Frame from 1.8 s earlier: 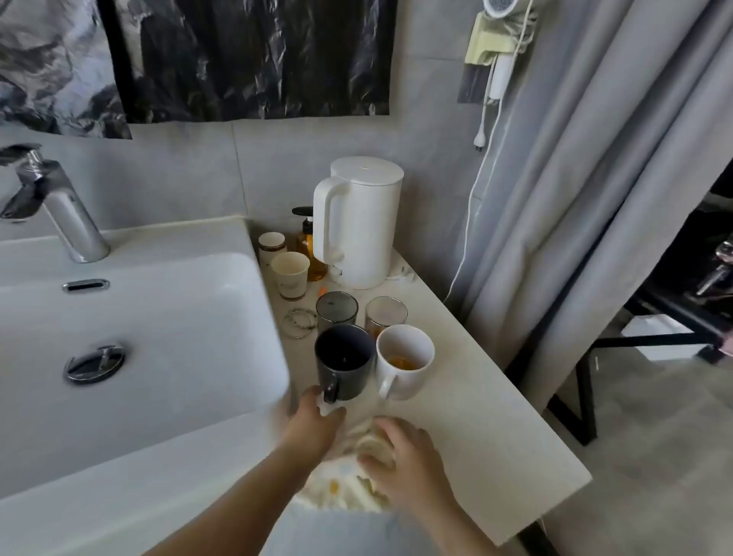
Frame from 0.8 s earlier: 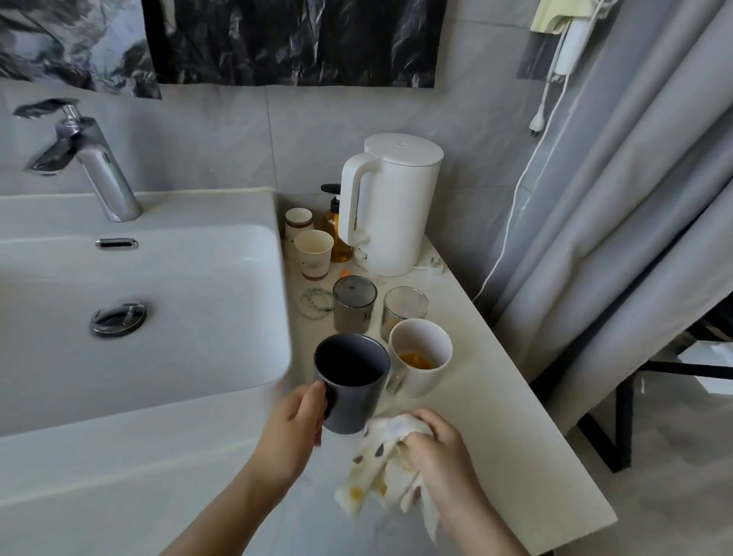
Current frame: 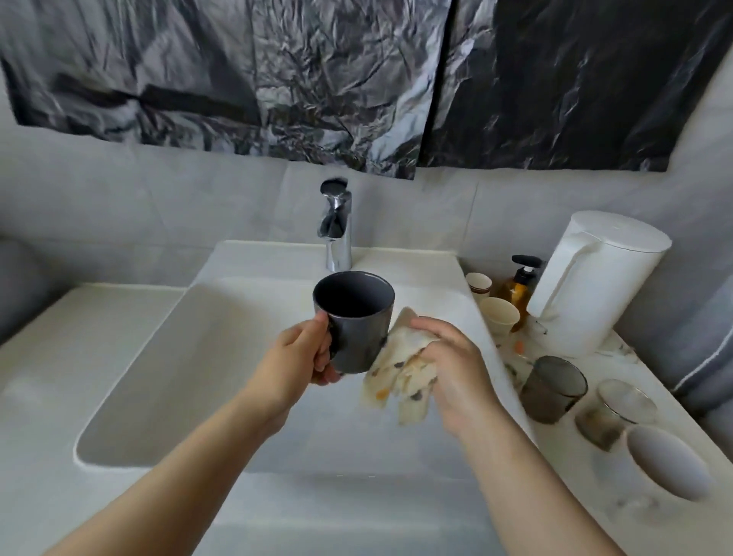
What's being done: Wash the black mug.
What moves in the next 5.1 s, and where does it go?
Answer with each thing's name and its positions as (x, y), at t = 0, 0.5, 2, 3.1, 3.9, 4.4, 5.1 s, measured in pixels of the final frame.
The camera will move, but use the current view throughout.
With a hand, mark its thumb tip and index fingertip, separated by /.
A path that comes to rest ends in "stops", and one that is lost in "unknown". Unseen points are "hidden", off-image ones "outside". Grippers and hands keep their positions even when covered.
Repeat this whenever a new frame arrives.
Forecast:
black mug: (354, 321) (321, 299) (322, 307) (325, 308) (330, 325) (331, 324) (326, 306)
cream polka-dot cloth: (401, 369) (360, 296) (354, 254) (354, 256) (381, 325) (391, 333) (394, 329)
left hand: (319, 311)/(318, 353) (290, 281)/(272, 299) (292, 291)/(275, 312) (295, 292)/(276, 313) (305, 312)/(284, 326) (310, 311)/(285, 327) (318, 317)/(301, 333)
right hand: (422, 356)/(401, 325) (375, 242)/(372, 267) (324, 180)/(341, 181) (324, 171)/(342, 173) (405, 271)/(404, 273) (411, 274)/(407, 285) (424, 276)/(408, 286)

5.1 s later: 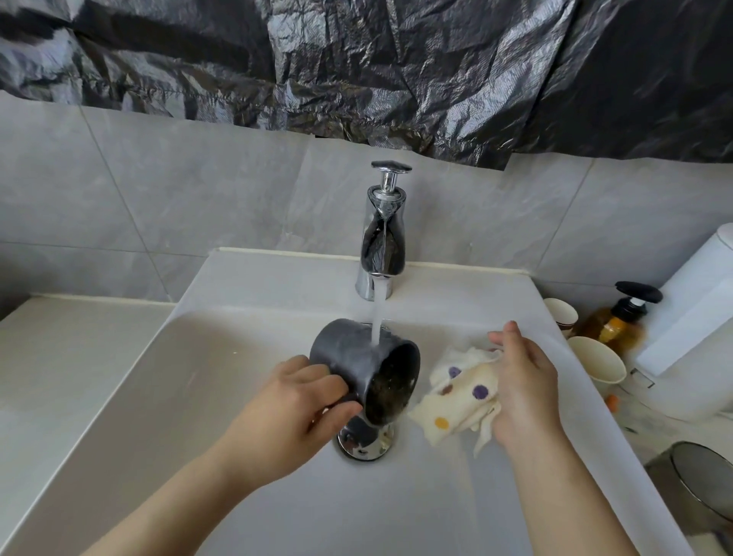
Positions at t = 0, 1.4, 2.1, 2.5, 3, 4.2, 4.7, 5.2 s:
black mug: (366, 369) (404, 393) (376, 363) (406, 353) (363, 376) (355, 362) (365, 371) (363, 359)
cream polka-dot cloth: (462, 395) (501, 378) (506, 380) (506, 378) (452, 364) (390, 335) (413, 390) (377, 431)
left hand: (358, 395)/(330, 414) (354, 371)/(333, 402) (339, 348)/(303, 386) (358, 346)/(349, 376) (318, 340)/(299, 374) (317, 334)/(309, 374) (317, 331)/(300, 373) (360, 324)/(329, 308)
right hand: (508, 318)/(483, 331) (560, 311)/(533, 317) (572, 316)/(544, 323) (574, 316)/(545, 321) (473, 321)/(487, 319) (400, 318)/(394, 284) (401, 334)/(367, 346) (399, 339)/(360, 354)

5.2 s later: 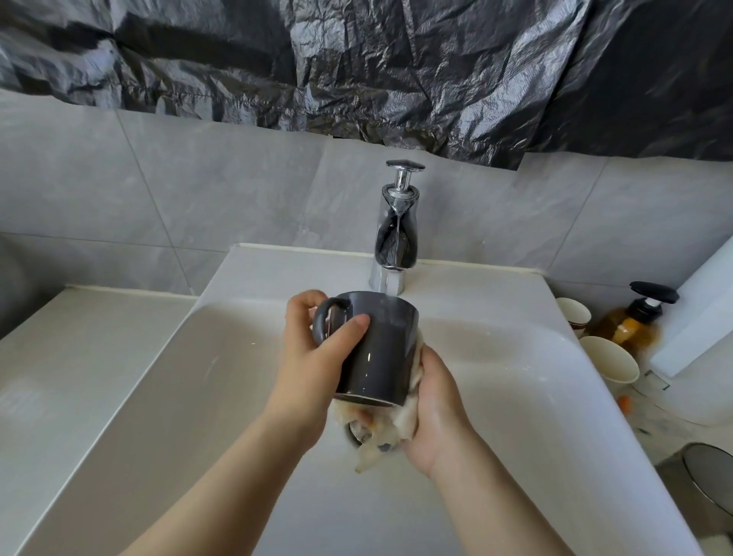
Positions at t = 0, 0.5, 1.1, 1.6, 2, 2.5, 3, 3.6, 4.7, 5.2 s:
black mug: (376, 349) (354, 363) (365, 374) (347, 361) (344, 375) (352, 369) (375, 360) (369, 365) (360, 362) (352, 365)
cream polka-dot cloth: (387, 418) (372, 345) (403, 387) (358, 355) (352, 358) (360, 345) (417, 375) (411, 372) (384, 350) (359, 348)
left hand: (373, 315)/(344, 299) (325, 313)/(339, 314) (343, 319)/(356, 323) (330, 315)/(341, 314) (342, 321)/(354, 323) (331, 314)/(349, 316) (331, 309)/(347, 314) (325, 310)/(315, 286) (357, 308)/(363, 334) (352, 310)/(354, 326)
right hand: (410, 332)/(373, 345) (364, 341)/(350, 310) (395, 322)/(381, 305) (358, 346)/(365, 307) (354, 354)/(351, 308) (358, 339)/(355, 305) (417, 308)/(391, 303) (417, 314)/(407, 294) (369, 331)/(384, 300) (351, 346)/(356, 304)

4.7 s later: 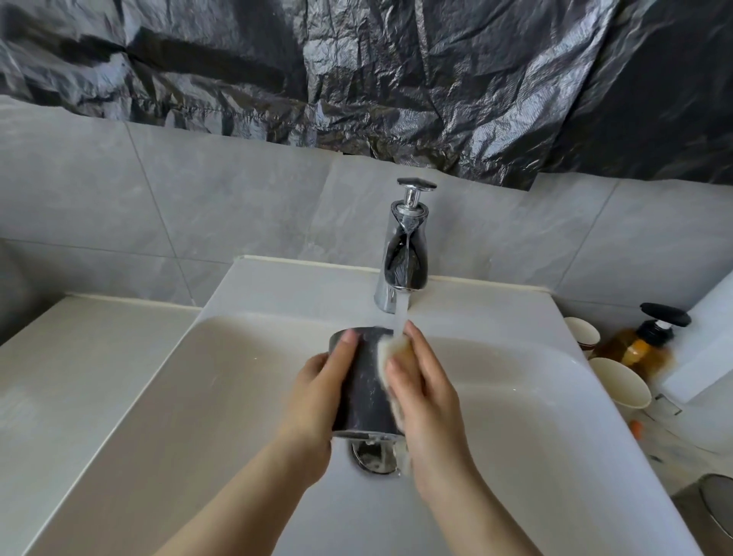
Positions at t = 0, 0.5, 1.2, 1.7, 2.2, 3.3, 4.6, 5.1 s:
black mug: (365, 383) (357, 386) (378, 374) (358, 375) (353, 387) (366, 396) (360, 371) (353, 375)
cream polka-dot cloth: (392, 373) (367, 370) (415, 355) (378, 363) (359, 375) (402, 446) (403, 406) (390, 412)
left hand: (364, 327)/(368, 353) (359, 329)/(359, 344) (364, 334)/(371, 349) (363, 331)/(378, 346) (373, 338)/(384, 354) (385, 378)/(366, 337) (349, 328)/(374, 342) (336, 330)/(373, 346)
right hand: (376, 352)/(392, 320) (358, 368)/(364, 325) (388, 344)/(400, 320) (366, 371)/(378, 329) (366, 366)/(359, 320) (410, 397)/(396, 386) (393, 359)/(389, 368) (388, 353)/(391, 315)

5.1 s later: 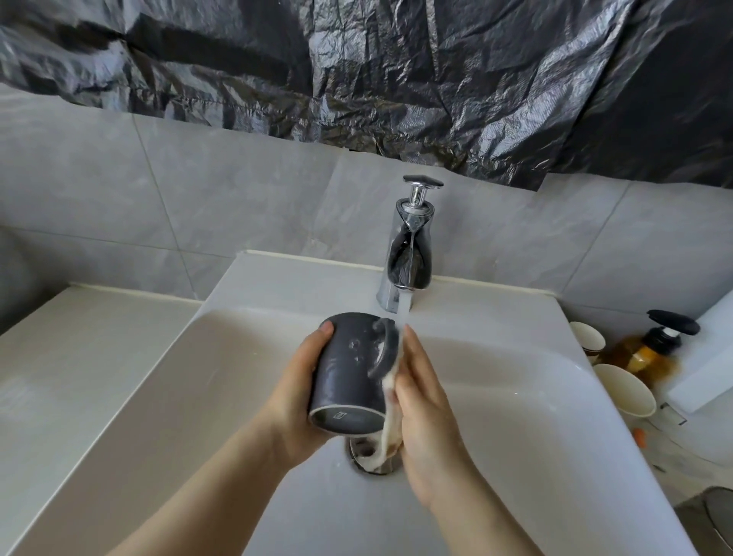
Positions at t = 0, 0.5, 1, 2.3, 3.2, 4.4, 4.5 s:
black mug: (352, 374) (325, 366) (394, 391) (355, 377) (364, 399) (337, 371) (339, 368)
cream polka-dot cloth: (388, 413) (357, 410) (413, 450) (384, 375) (408, 395) (368, 395) (373, 387)
left hand: (336, 328)/(374, 346) (310, 318)/(325, 331) (388, 407)/(387, 313) (353, 345)/(361, 363) (378, 361)/(392, 377) (327, 335)/(350, 368) (328, 331)/(351, 363)
right hand: (388, 353)/(393, 315) (359, 356)/(357, 338) (425, 355)/(398, 367) (384, 351)/(397, 306) (405, 327)/(395, 321) (361, 378)/(348, 385) (343, 406)/(348, 385)

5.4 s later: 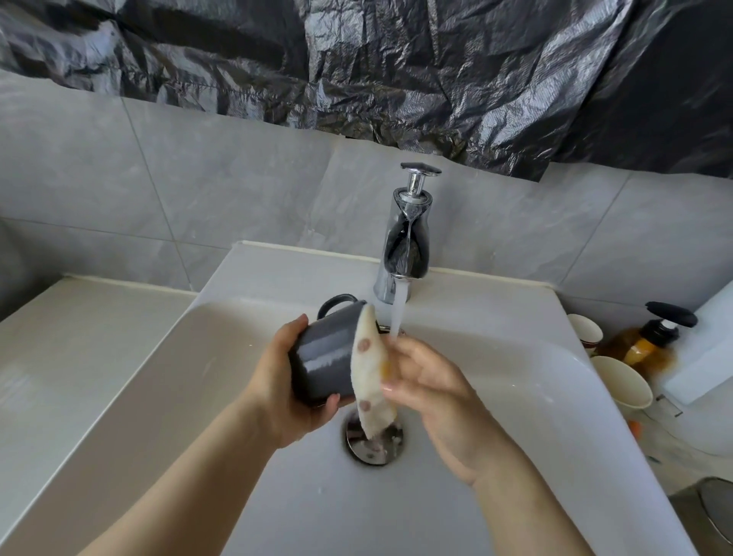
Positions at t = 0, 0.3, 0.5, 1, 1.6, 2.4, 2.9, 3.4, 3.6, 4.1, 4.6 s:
black mug: (329, 353) (348, 355) (370, 372) (363, 391) (356, 384) (378, 381) (379, 378) (384, 371) (395, 379) (387, 368) (382, 371)
cream polka-dot cloth: (371, 373) (387, 392) (413, 396) hidden hidden (397, 447) (397, 441) (416, 425) (422, 429) (398, 435) (397, 441)
left hand: (320, 317)/(340, 345) (327, 307)/(344, 330) (347, 318)/(365, 331) (348, 328)/(361, 348) (322, 305)/(358, 334) (358, 337)/(370, 317) (368, 333)/(371, 319) (373, 325)/(384, 331) (396, 341)/(391, 318) (364, 314)/(369, 311) (359, 315)/(367, 320)
right hand: (377, 379)/(363, 339) (390, 337)/(372, 389) (422, 326)/(365, 359) (327, 457)/(332, 416) (332, 431)/(335, 358) (366, 370)/(345, 348) (370, 393)/(346, 368) (348, 364)/(345, 363) (402, 339)/(370, 344) (379, 402)/(349, 365) (365, 417)/(331, 376)

